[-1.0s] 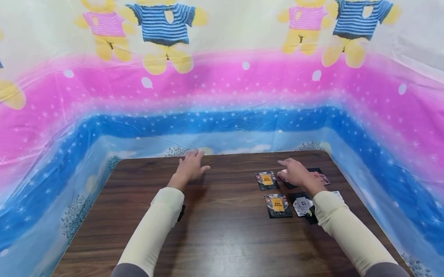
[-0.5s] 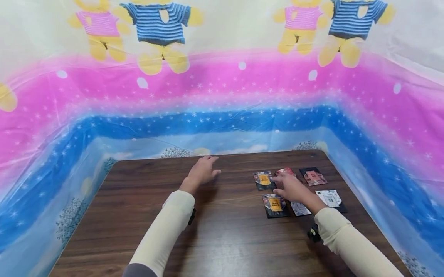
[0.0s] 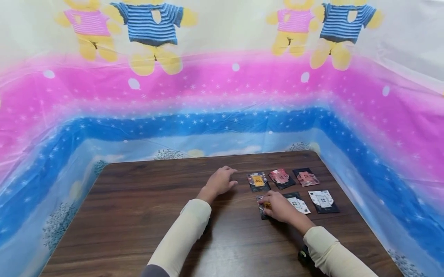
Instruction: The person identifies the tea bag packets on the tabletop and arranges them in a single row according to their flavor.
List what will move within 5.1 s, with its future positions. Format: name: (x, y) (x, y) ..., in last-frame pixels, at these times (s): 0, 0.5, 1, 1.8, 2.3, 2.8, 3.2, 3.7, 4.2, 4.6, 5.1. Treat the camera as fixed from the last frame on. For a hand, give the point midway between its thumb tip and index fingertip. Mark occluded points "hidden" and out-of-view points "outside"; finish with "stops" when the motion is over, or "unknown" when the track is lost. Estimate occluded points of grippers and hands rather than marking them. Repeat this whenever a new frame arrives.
yellow-label tea packet: (259, 182) (260, 182) (260, 182) (252, 186) (243, 186) (233, 187) (224, 189) (214, 189) (201, 189) (188, 190) (173, 190)
left hand: (233, 174) (253, 177) (259, 180) (251, 183) (242, 184) (232, 185) (224, 187) (214, 186) (202, 187) (190, 187) (174, 189)

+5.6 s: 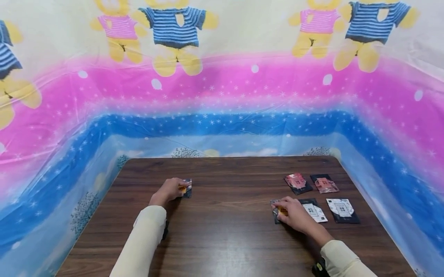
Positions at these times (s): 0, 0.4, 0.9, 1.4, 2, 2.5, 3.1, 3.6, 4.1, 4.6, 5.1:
yellow-label tea packet: (283, 212) (281, 210) (272, 206) (259, 202) (246, 199) (232, 195) (219, 192) (212, 191) stops
right hand: (268, 206) (266, 205) (257, 202) (246, 198) (233, 194) (220, 192) (207, 190) (200, 188) (198, 187) (199, 184) (211, 184)

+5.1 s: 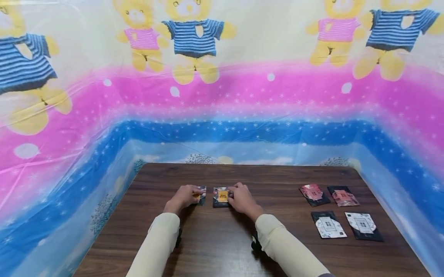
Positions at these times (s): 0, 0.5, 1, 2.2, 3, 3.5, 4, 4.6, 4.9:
red tea packet: (314, 195) (314, 195) (314, 195) (314, 194) (311, 195) (307, 195) (302, 196) (294, 197) (290, 197)
right hand: (224, 190) (242, 189) (269, 187) (298, 192) (295, 191) (291, 191) (286, 191) (279, 192) (276, 193)

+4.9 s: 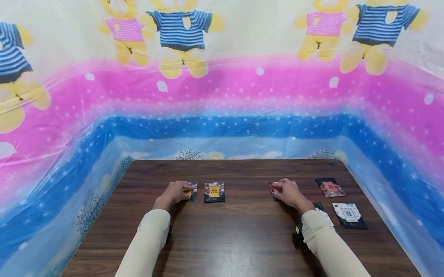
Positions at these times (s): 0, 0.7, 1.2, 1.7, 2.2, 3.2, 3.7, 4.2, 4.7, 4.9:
red tea packet: (280, 191) (273, 192) (263, 192) (256, 192) (250, 191) (242, 191) stops
right hand: (267, 187) (259, 187) (250, 187) (242, 187) (236, 187) (229, 186) (228, 185) (238, 181) (263, 179) (275, 178)

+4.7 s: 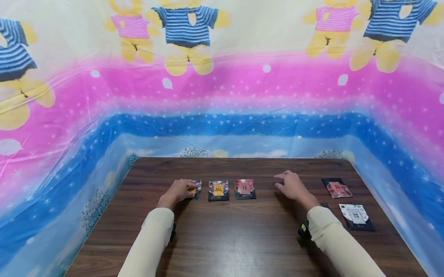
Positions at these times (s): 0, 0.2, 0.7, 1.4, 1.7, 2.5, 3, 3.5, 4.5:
red and black tea packet: (336, 188) (336, 188) (336, 188) (336, 188) (336, 187) (335, 187) (330, 188) (324, 189) (307, 188)
right hand: (268, 178) (280, 178) (304, 180) (320, 187) (320, 187) (319, 187) (313, 187) (307, 187) (290, 188)

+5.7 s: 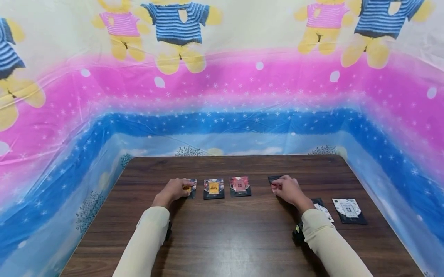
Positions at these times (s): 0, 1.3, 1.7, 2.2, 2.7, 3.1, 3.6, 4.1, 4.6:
red and black tea packet: (280, 185) (265, 185) stops
white and black tea packet: (318, 211) (318, 211) (318, 211) (318, 211) (318, 211) (315, 212) (315, 211) (311, 208) (305, 202)
right hand: (266, 184) (252, 184) (250, 185) (260, 180) (285, 195) (299, 209) (299, 208) (295, 205) (289, 199)

